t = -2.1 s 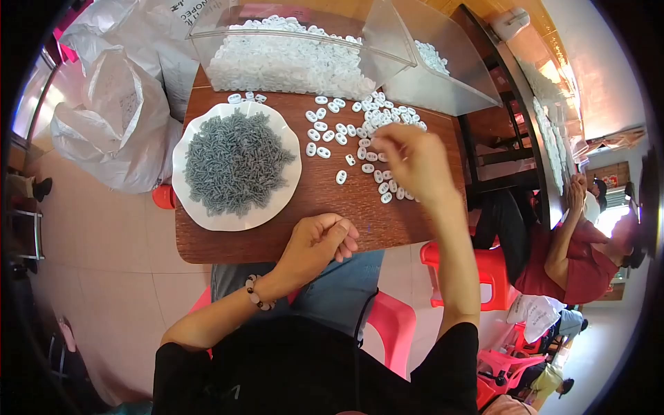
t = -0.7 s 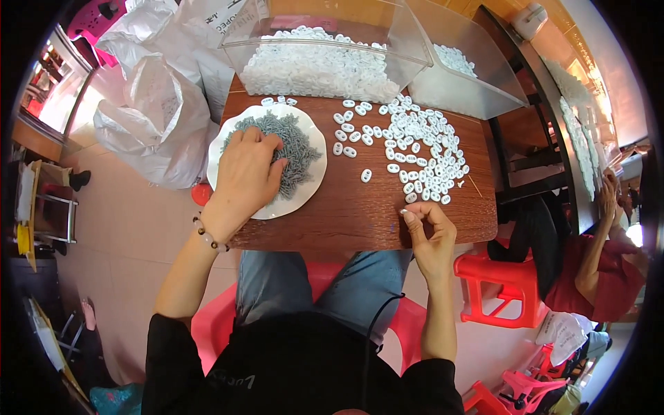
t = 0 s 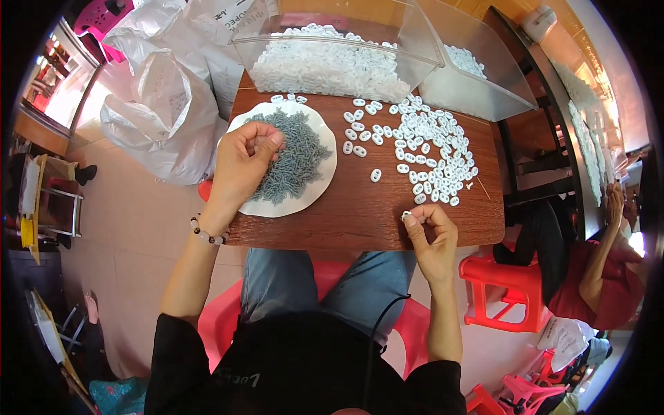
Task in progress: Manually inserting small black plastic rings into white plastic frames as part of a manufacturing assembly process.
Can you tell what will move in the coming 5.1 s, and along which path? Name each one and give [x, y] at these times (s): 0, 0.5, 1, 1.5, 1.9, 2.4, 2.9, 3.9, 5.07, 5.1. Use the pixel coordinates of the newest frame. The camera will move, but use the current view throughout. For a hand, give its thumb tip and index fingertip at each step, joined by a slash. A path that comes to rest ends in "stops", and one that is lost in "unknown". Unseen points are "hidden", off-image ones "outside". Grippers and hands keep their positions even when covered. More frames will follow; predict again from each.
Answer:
open white woven sack: [161, 119] [161, 119] [161, 119] [161, 119] [158, 119] [173, 140] [170, 138] stops
small white plastic frame: [406, 216] [368, 231] [365, 238] [366, 240] [385, 246] [378, 242] [379, 245] hidden hidden hidden
left hand: [281, 136]/[282, 141] [363, 217]/[361, 212] [357, 231]/[353, 219] [293, 196]/[289, 190] [185, 154]/[178, 152] [219, 188]/[214, 163] [220, 178]/[212, 151] [324, 284]/[323, 279] [348, 271]/[355, 273] [347, 270]/[355, 272]
right hand: [408, 218]/[410, 218] [374, 226]/[365, 223] [376, 233]/[366, 229] [376, 232]/[369, 236] [393, 234]/[388, 241] [387, 231]/[381, 235] [387, 232]/[382, 237] [339, 279]/[341, 279] [363, 272]/[359, 265] [363, 271]/[359, 264]

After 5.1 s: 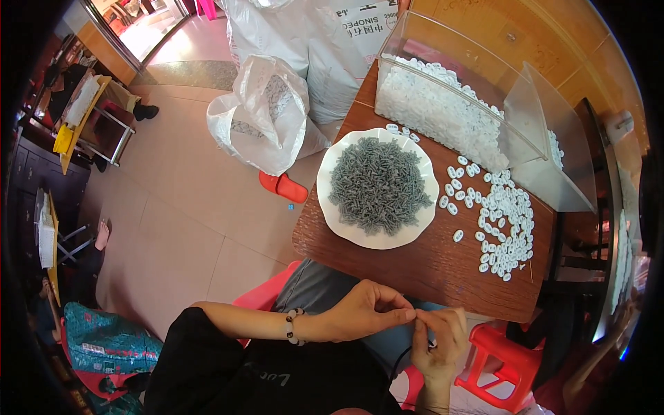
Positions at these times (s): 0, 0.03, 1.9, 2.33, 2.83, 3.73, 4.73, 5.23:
left hand: [413, 317]/[415, 318] [413, 316]/[415, 318] [450, 261]/[446, 270] [445, 269]/[440, 273] [454, 294]/[450, 296] [448, 298]/[443, 299] [451, 282]/[451, 287] [454, 295]/[449, 295]
right hand: [421, 319]/[423, 314] [421, 318]/[423, 313] [464, 274]/[465, 275] [468, 257]/[470, 251] [464, 304]/[465, 299] [456, 305]/[460, 299] [460, 299]/[462, 293] [454, 303]/[457, 297]

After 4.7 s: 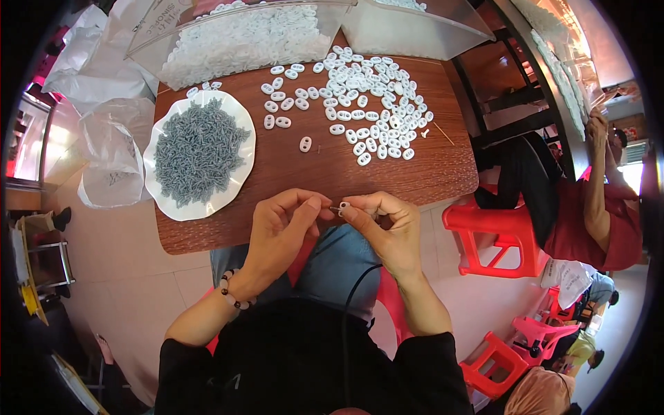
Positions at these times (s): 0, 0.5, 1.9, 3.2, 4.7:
small white plastic frame: [343, 207] [341, 214] [362, 203] [351, 225] [337, 241]
white oval two-hole plastic cap: hidden hidden [326, 176] [313, 215] [319, 229]
left hand: [317, 200]/[329, 203] [334, 211]/[335, 213] [319, 170]/[327, 175] [304, 220]/[317, 211] [308, 232]/[321, 230]
right hand: [346, 212]/[346, 203] [345, 218]/[345, 210] [370, 202]/[365, 197] [358, 220]/[355, 215] [344, 238]/[348, 240]

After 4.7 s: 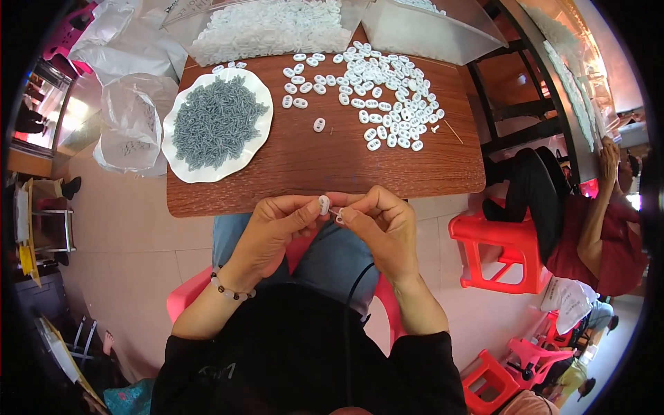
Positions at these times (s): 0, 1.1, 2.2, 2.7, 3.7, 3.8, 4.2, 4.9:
small white plastic frame: [340, 216] [333, 223] [333, 239] [335, 250] [335, 212] [336, 207] [353, 186] [353, 184]
white oval two-hole plastic cap: [324, 204] [325, 219] [327, 237] [331, 248] [332, 211] [333, 206] [351, 185] [351, 185]
left hand: [313, 206]/[326, 206] [320, 225]/[328, 221] [321, 239]/[333, 236] [323, 250]/[334, 251] [322, 214]/[337, 216] [321, 210]/[337, 211] [339, 184]/[354, 193] [341, 179]/[352, 196]
right hand: [347, 214]/[351, 216] [337, 219]/[330, 208] [339, 245]/[314, 225] [340, 272]/[315, 239] [356, 217]/[319, 198] [361, 206]/[320, 192] [378, 177]/[341, 168] [370, 176]/[339, 169]

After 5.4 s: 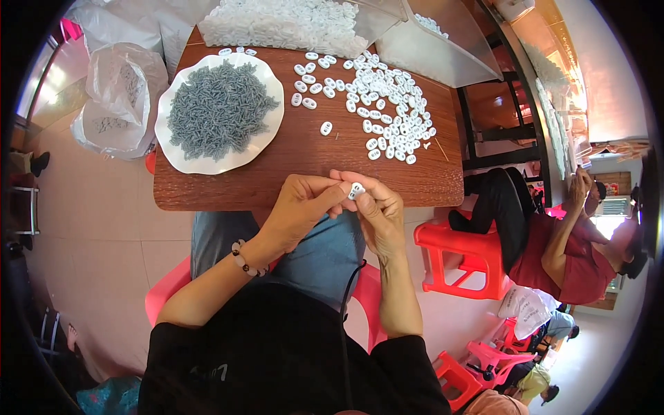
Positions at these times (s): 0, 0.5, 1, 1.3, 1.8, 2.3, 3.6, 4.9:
small white plastic frame: [357, 191] [398, 151] hidden hidden hidden hidden hidden hidden
white oval two-hole plastic cap: [355, 190] [398, 151] hidden hidden hidden hidden hidden hidden
left hand: [345, 185]/[353, 202] [333, 181]/[337, 200] [338, 180]/[346, 198] [344, 179]/[353, 197] unknown
right hand: [366, 193]/[344, 176] [398, 149]/[390, 135] [447, 52]/[449, 50] [368, 111]/[369, 107] [336, 136]/[336, 122] [363, 116]/[360, 104] [371, 87]/[367, 79] [356, 190]/[353, 180]

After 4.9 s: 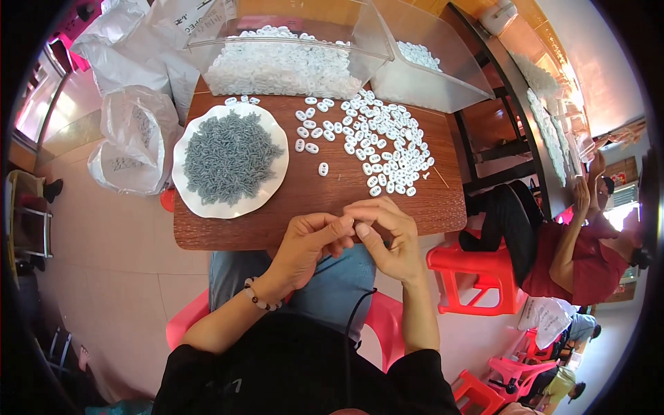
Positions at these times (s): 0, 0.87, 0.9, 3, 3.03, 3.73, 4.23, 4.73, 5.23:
left hand: [345, 222]/[353, 232] [345, 223]/[343, 220] [345, 224]/[343, 221] [336, 216]/[333, 226] [335, 216]/[333, 227] [336, 221]/[332, 226] [338, 226]/[334, 228] stops

